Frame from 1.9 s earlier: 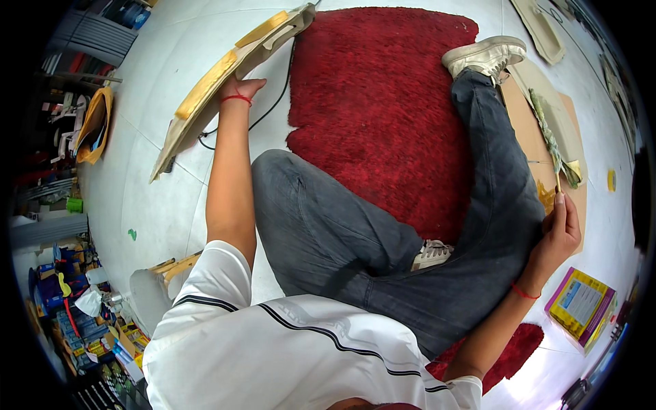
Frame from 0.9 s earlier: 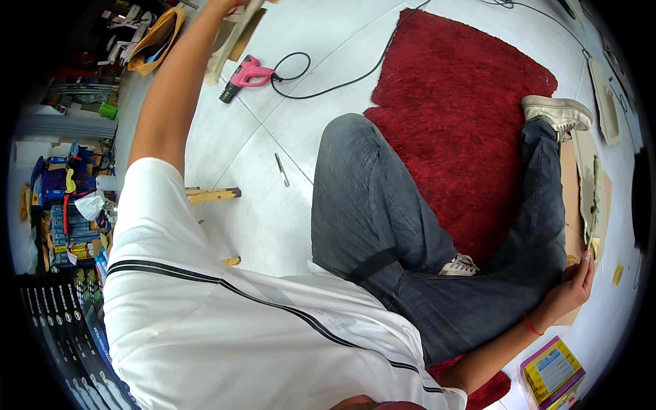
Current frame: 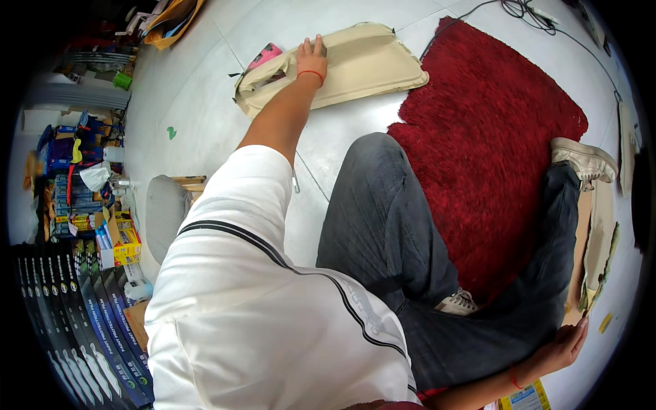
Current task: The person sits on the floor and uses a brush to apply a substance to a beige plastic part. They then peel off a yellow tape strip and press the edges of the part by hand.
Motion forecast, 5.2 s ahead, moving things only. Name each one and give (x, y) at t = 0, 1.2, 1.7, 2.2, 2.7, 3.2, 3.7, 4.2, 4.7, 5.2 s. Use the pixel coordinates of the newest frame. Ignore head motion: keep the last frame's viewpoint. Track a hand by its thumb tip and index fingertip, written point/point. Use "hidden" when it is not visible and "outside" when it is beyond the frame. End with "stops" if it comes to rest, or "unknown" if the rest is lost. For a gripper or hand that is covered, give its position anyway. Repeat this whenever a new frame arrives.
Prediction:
thin glue brush: (601, 281) (512, 357) (529, 315) (512, 309) (562, 299) (515, 330) stops
left hand: (320, 63)/(317, 61) (574, 341)/(586, 342) (577, 362)/(590, 361) (562, 373)/(580, 371) outside (386, 347)/(412, 348) (441, 287)/(457, 265) (352, 356)/(360, 347) (371, 344)/(384, 337) (514, 276)/(514, 274)
right hand: (584, 324)/(586, 316) (511, 373)/(510, 370) (525, 346)/(524, 344) (516, 346)/(521, 342) (547, 351)/(551, 350) (520, 335)/(528, 332) (512, 315)/(527, 312) (408, 347)/(412, 338) (451, 333)/(455, 326) (581, 294)/(583, 284)

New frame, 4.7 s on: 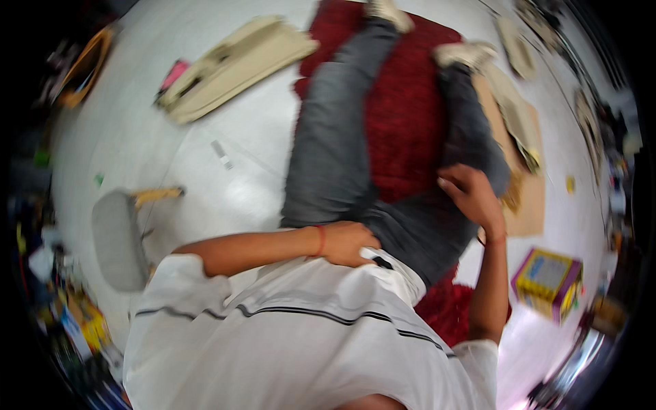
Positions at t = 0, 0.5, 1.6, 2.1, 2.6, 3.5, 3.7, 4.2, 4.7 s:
beige armrest panel with loose yellow-backed covering: (515, 118) (515, 118) (549, 100) (514, 118) (536, 58) (555, 48) (556, 51) (551, 43) (545, 33)
left hand: (365, 263)/(374, 250) (457, 113)/(456, 116) (455, 149)/(456, 156) (466, 57)/(470, 46) (526, 16)/(528, 23) (553, 36)/(545, 28) (552, 41)/(541, 29) unknown
right hand: (438, 179)/(437, 173) (530, 120)/(526, 116) (554, 113)/(557, 111) (575, 119)/(570, 109) (561, 97)/(546, 80) (571, 114)/(546, 85) (572, 119)/(544, 88) (577, 121)/(551, 91) (568, 119)/(542, 92)

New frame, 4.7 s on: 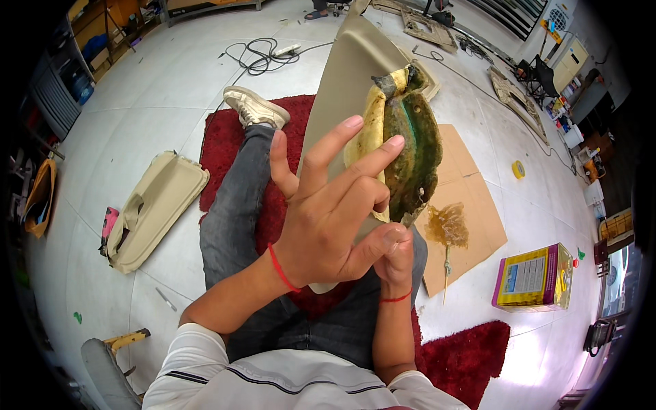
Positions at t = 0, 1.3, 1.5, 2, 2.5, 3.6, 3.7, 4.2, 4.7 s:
beige armrest panel with loose yellow-backed covering: (364, 143) (341, 178) (324, 188) (224, 292) (266, 390) (265, 378) (273, 385) (265, 397) (292, 400)
left hand: (405, 226)/(359, 209) (313, 220)/(297, 170) (261, 172)/(290, 153) (181, 318)/(148, 276) (222, 364)/(223, 346) (253, 363)/(248, 327) (257, 365)/(253, 357) (251, 376)/(249, 375) (280, 380)/(287, 389)
right hand: (388, 246)/(368, 220) (370, 254)/(353, 223) (360, 261)/(343, 228) (363, 277)/(329, 274) (332, 407)/(384, 320) (331, 357)/(344, 363) (318, 368)/(335, 380) (319, 378)/(334, 387) (321, 387)/(325, 400)

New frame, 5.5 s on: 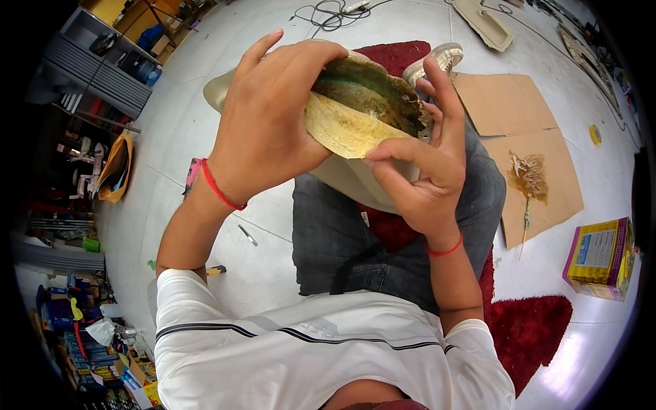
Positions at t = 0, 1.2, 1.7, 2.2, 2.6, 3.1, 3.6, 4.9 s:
beige armrest panel with loose yellow-backed covering: (354, 138) (279, 123) (245, 147) (282, 157) (340, 144) (343, 165) (346, 161) (248, 57)
left hand: (335, 114)/(347, 60) (262, 87)/(273, 25) (274, 112)/(266, 60) (264, 133)/(264, 79) (295, 142)/(304, 65) (281, 140)/(301, 87) (283, 138)/(305, 48) outside
right hand: (380, 156)/(378, 153) (365, 101)/(370, 89) (373, 127)/(386, 112) (354, 155)/(375, 87) (500, 101)/(500, 78) (515, 102)/(511, 92) (482, 109)/(482, 99) (481, 106)/(483, 105)

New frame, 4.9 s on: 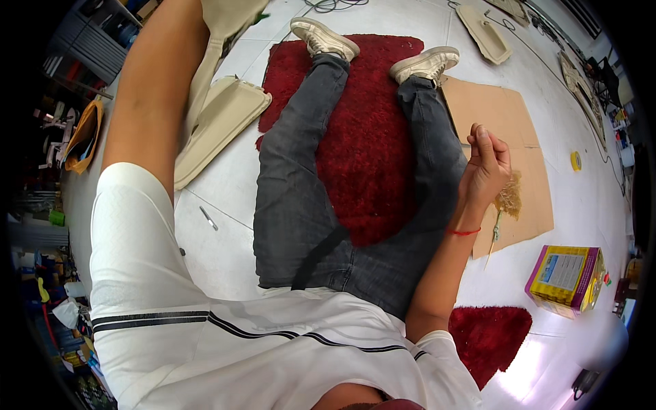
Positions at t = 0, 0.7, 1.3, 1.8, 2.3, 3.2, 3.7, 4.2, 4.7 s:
beige armrest panel with loose yellow-backed covering: (220, 36) (336, 91) (381, 86) (360, 96) stops
left hand: outside (339, 36)/(327, 45) (397, 37)/(386, 36) (399, 143)/(399, 147) (386, 176)/(386, 181) (376, 119)/(378, 123) (383, 124)/(386, 129) (391, 124)/(395, 129) (416, 149)/(417, 162)
right hand: (482, 131)/(484, 130) (471, 102)/(461, 111) (475, 98)/(467, 106) (409, 115)/(409, 116) (374, 151)/(366, 148) (381, 124)/(376, 116) (386, 122)/(385, 123) (398, 125)/(396, 119) (403, 112)/(399, 105)

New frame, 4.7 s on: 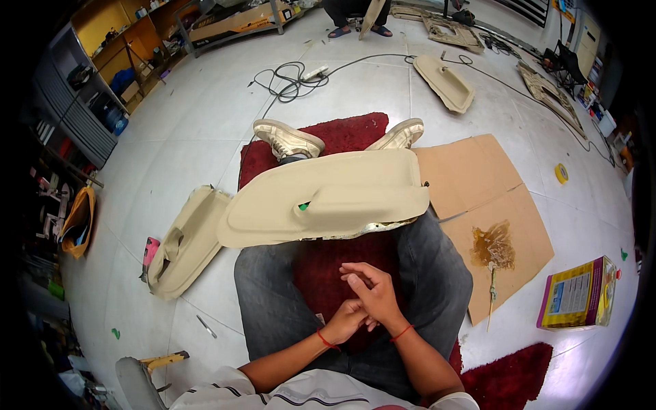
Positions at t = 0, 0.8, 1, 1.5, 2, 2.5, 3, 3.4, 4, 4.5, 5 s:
left hand: (372, 303)/(374, 316) (339, 274)/(339, 267) (342, 274)/(339, 269) (347, 280)/(347, 271) (346, 280)/(347, 269) (349, 280)/(347, 268) (348, 273)/(347, 267) (345, 274)/(344, 265) (341, 271)/(347, 275) (347, 267)/(351, 267) (368, 261)/(369, 257)
right hand: (348, 277)/(345, 264) (339, 272)/(331, 269) (342, 270)/(334, 271) (352, 272)/(338, 278) (346, 275)/(336, 280) (346, 274)/(338, 283) (356, 266)/(340, 268) (352, 267)/(349, 267) (362, 267)/(355, 270) (351, 269)/(346, 265) (382, 258)/(371, 264)

